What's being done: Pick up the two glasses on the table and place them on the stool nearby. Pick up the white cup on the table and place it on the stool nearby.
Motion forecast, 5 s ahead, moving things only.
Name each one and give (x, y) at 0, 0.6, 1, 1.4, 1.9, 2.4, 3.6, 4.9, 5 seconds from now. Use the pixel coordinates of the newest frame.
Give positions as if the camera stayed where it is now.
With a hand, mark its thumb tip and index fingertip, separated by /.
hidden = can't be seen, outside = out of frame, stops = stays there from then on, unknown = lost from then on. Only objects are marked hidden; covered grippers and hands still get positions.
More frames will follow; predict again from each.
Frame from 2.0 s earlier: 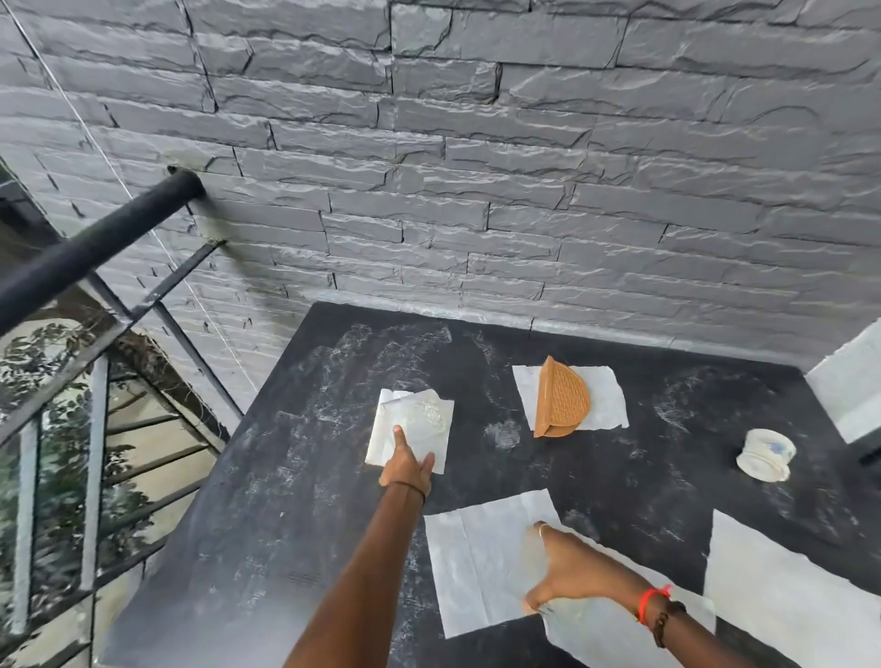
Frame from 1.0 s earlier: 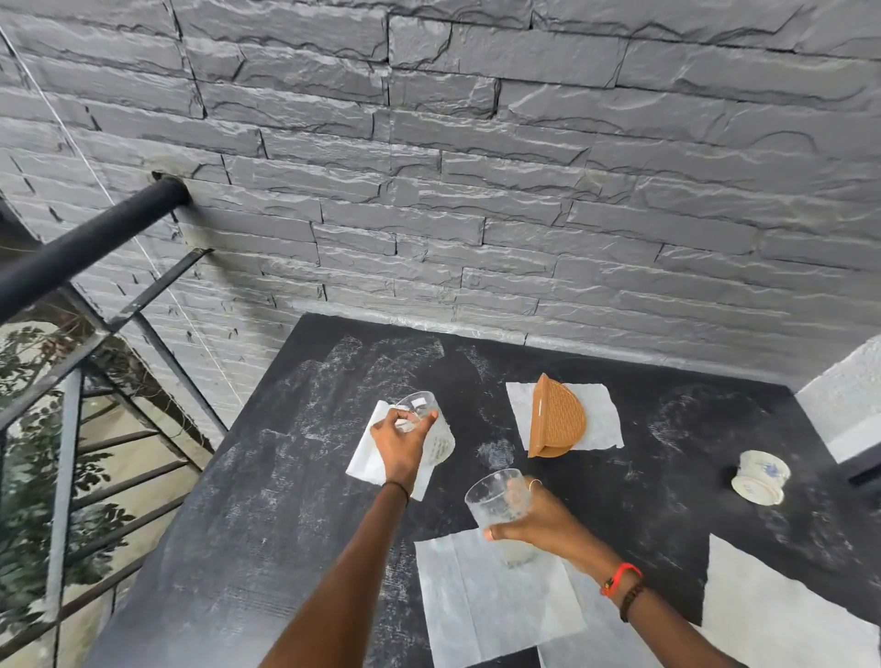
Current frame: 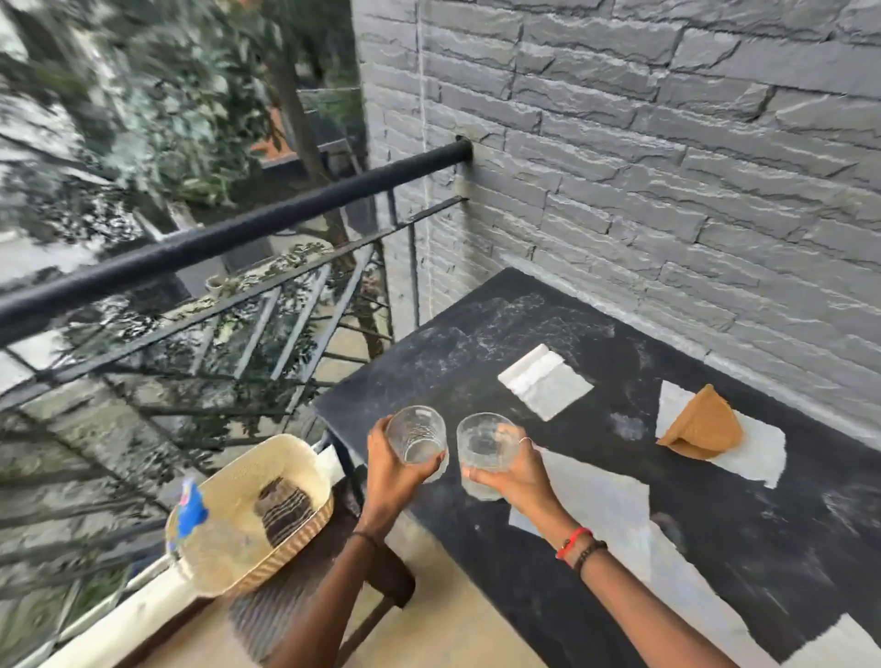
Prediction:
clear drinking glass: (417, 441) (204, 630) outside (209, 659) (221, 642) stops
clear drinking glass: (486, 452) (283, 558) (245, 613) (262, 604) (270, 603) stops
left hand: (444, 454)/(400, 415) (247, 638)/(179, 612) outside (239, 664)/(197, 645) (244, 649)/(210, 627) (246, 648)/(197, 617) (287, 597)/(284, 578) (800, 554)/(787, 557) (840, 556)/(828, 560)
right hand: (463, 479)/(490, 434) (270, 600)/(299, 518) (244, 656)/(258, 582) (263, 645)/(270, 580) (272, 643)/(278, 580) (276, 646)/(286, 579) (355, 601)/(351, 586) outside outside

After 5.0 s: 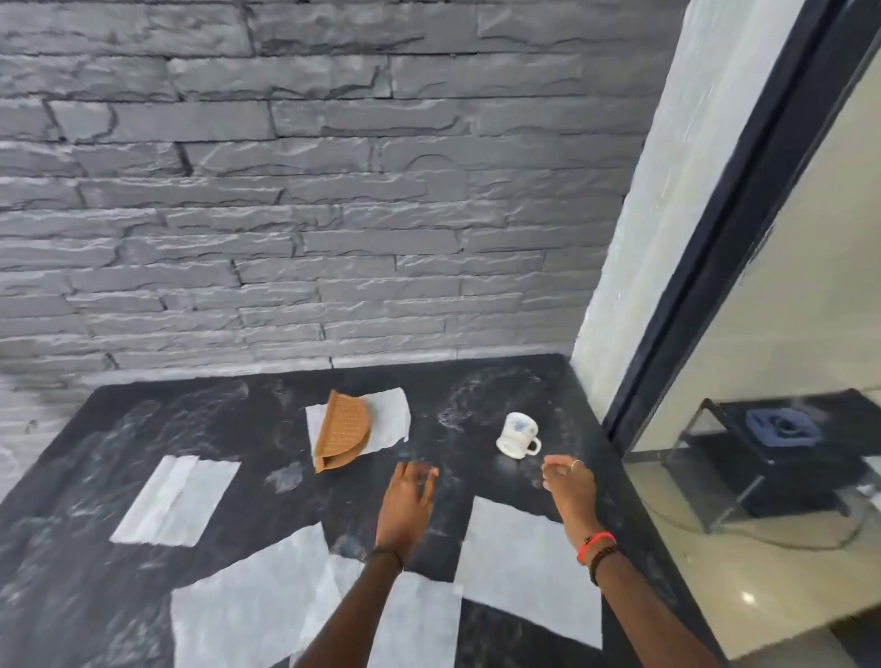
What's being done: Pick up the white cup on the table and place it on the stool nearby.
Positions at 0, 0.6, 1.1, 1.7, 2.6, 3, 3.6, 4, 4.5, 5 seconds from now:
white cup: (518, 435) (522, 431) (497, 432) (345, 512) outside outside outside outside outside outside
left hand: (433, 473)/(434, 479) (516, 424)/(509, 448) (505, 439)/(491, 437) (354, 521)/(345, 498) outside outside outside outside outside outside
right hand: (546, 473)/(540, 466) (537, 424)/(533, 437) (523, 429)/(518, 430) (373, 485)/(370, 492) outside outside outside outside outside (241, 649)/(227, 659)

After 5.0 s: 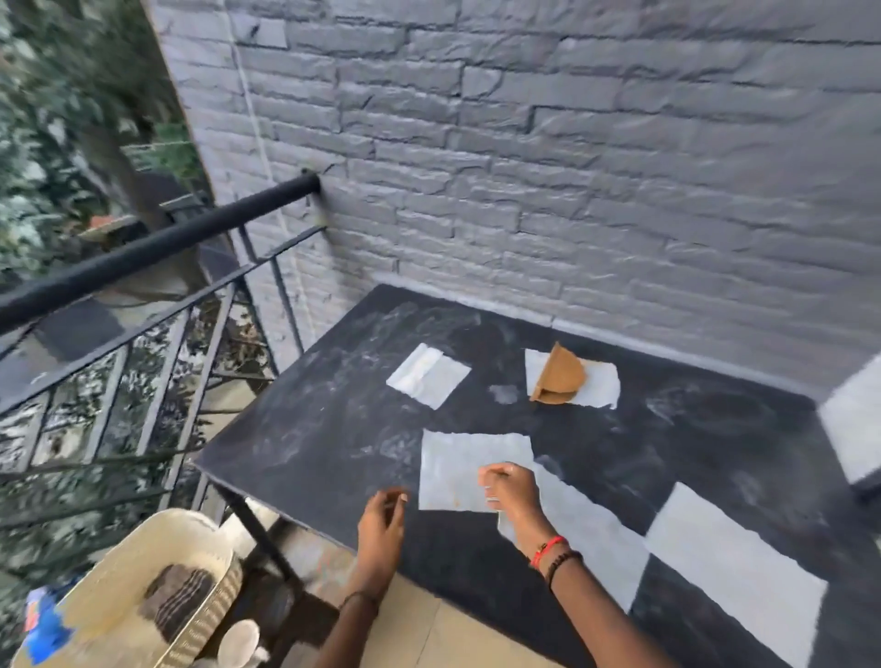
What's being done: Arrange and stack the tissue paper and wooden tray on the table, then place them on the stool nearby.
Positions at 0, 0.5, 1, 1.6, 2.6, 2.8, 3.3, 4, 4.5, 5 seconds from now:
wooden napkin holder: (559, 376) (559, 376) (564, 371) (561, 374) (693, 419) (682, 405) (699, 422) stops
white tissue sheet: (468, 471) (468, 471) (468, 471) (468, 471) (468, 471) (468, 471) (468, 471) (482, 478) (485, 471) (528, 439)
white tissue sheet: (592, 383) (592, 383) (592, 383) (592, 383) (592, 383) (592, 383) (570, 393) (571, 401) stops
left hand: (403, 500)/(406, 501) (516, 409)/(519, 416) (534, 376)/(534, 382) (539, 362)/(545, 385) (555, 395)/(559, 389) (549, 399)/(554, 392) (540, 411)/(544, 408) (488, 431)/(479, 418) (474, 435)/(469, 435) (482, 416)/(480, 415)
right hand: (485, 479)/(479, 479) (593, 411)/(592, 408) (584, 388)/(587, 388) (573, 376)/(572, 380) (700, 413)/(701, 414) (686, 396)/(705, 392) (614, 432)/(600, 402) (532, 449)/(544, 459) (531, 446)/(535, 448) (578, 423)/(577, 408)

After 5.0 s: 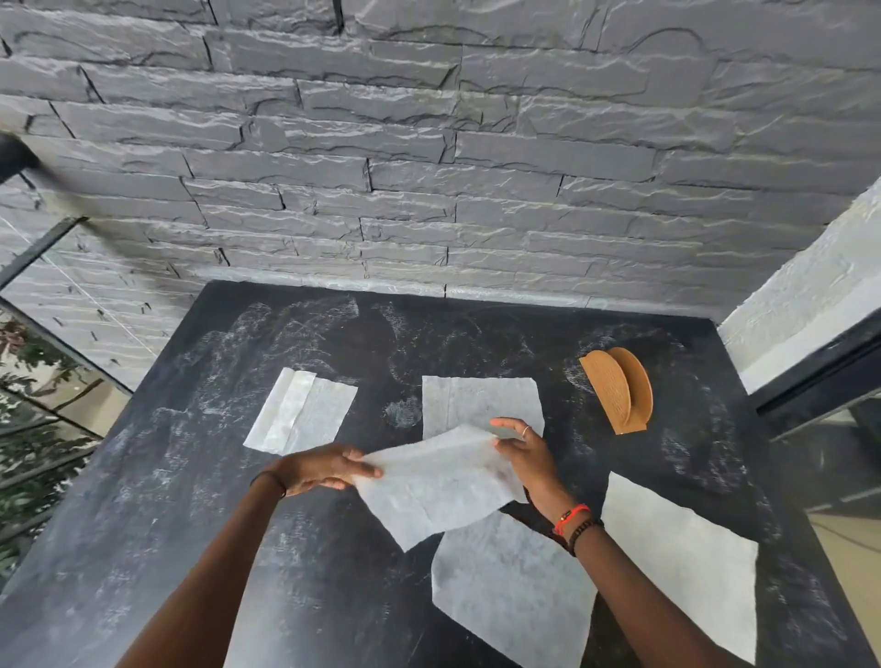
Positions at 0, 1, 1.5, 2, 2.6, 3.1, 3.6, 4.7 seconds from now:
white tissue sheet: (440, 483) (482, 420) (486, 417) (486, 417) (486, 417) hidden hidden hidden
white tissue sheet: (513, 588) (513, 588) (513, 588) (502, 587) (491, 503) (487, 418) stops
white tissue sheet: (684, 562) (684, 562) (684, 562) (684, 562) (684, 562) (684, 562) (684, 562) (660, 553)
left hand: (377, 477)/(375, 471) (439, 394)/(427, 381) (460, 450)/(464, 456) (464, 514)/(458, 504) (445, 455)/(436, 456) (429, 387)/(421, 386) (433, 392)/(421, 385) (604, 504)/(587, 497)
right hand: (495, 444)/(491, 426) (536, 408)/(549, 397) (538, 501)/(552, 502) (554, 558)/(560, 561) (570, 480)/(570, 478) (545, 385)/(547, 385) (534, 389)/(544, 388) (725, 544)/(726, 541)

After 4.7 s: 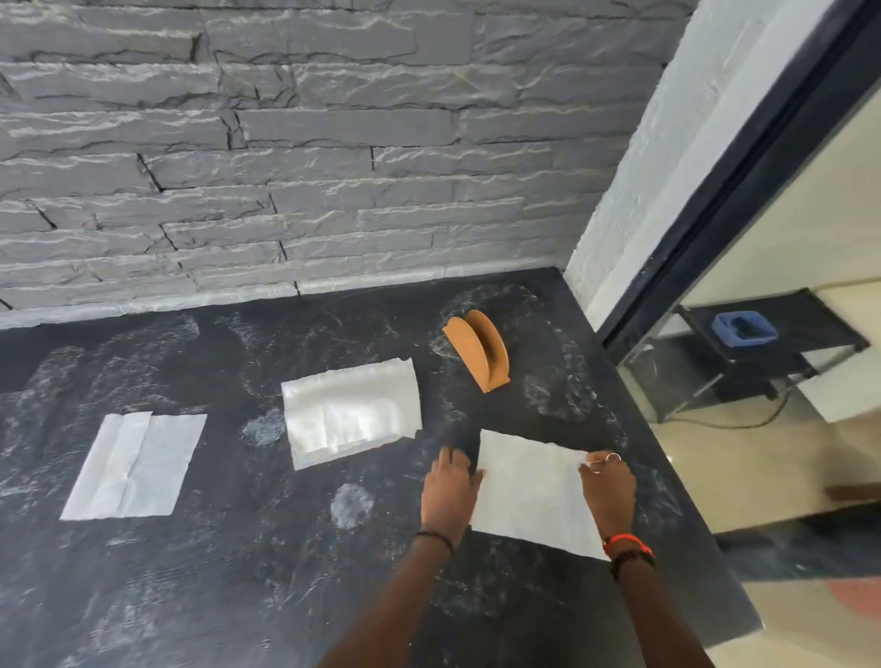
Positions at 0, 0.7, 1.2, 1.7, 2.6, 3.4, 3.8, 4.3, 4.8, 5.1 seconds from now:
white tissue sheet: (537, 493) (552, 493) (474, 445) (370, 397) (356, 411) (370, 406) (370, 406) (370, 406) hidden hidden
creased white tissue sheet: (135, 466) (135, 466) (135, 466) (135, 466) (135, 466) (149, 461) (145, 459) (211, 410) (340, 393) (351, 404)
left hand: (478, 464)/(466, 461) (498, 474)/(490, 473) (413, 443)/(404, 436) (302, 408)/(299, 413) (263, 403)/(265, 414) (137, 461)/(124, 464) (114, 456)/(120, 462) (145, 409)/(157, 415) (264, 393)/(273, 396) (288, 410)/(292, 419)
right hand: (588, 468)/(590, 464) (609, 478)/(617, 485) (527, 415)/(531, 406) (418, 365)/(423, 354) (388, 354)/(392, 351) (189, 420)/(206, 407) (190, 424)/(192, 425) (277, 363)/(280, 364) (395, 344)/(400, 347) (403, 359)/(409, 360)

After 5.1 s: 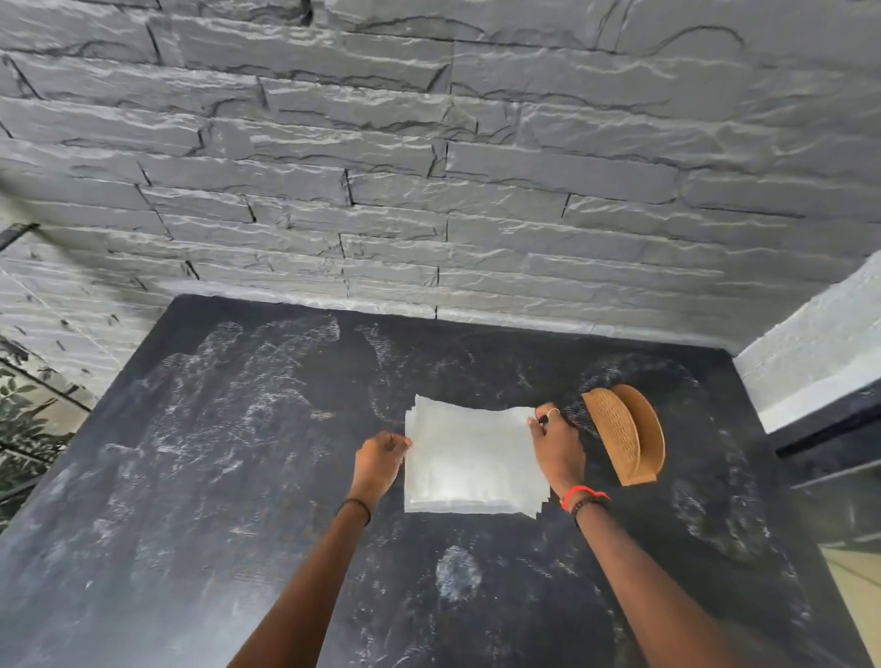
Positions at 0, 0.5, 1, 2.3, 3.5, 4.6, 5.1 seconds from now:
creased white tissue sheet: (472, 456) (472, 454) (474, 455) (525, 460) (578, 477) (677, 419) (656, 420)
left hand: (407, 443)/(409, 454) (428, 449)/(402, 450) (434, 443)/(414, 447) (511, 443)/(483, 462) (551, 457)/(545, 441) (623, 426)/(604, 422) (629, 425)/(609, 419)
right hand: (535, 420)/(539, 421) (479, 461)/(461, 429) (481, 448)/(472, 433) (531, 437)/(546, 417) (591, 473)/(593, 454) (684, 405)/(681, 392) (662, 407)/(659, 393)

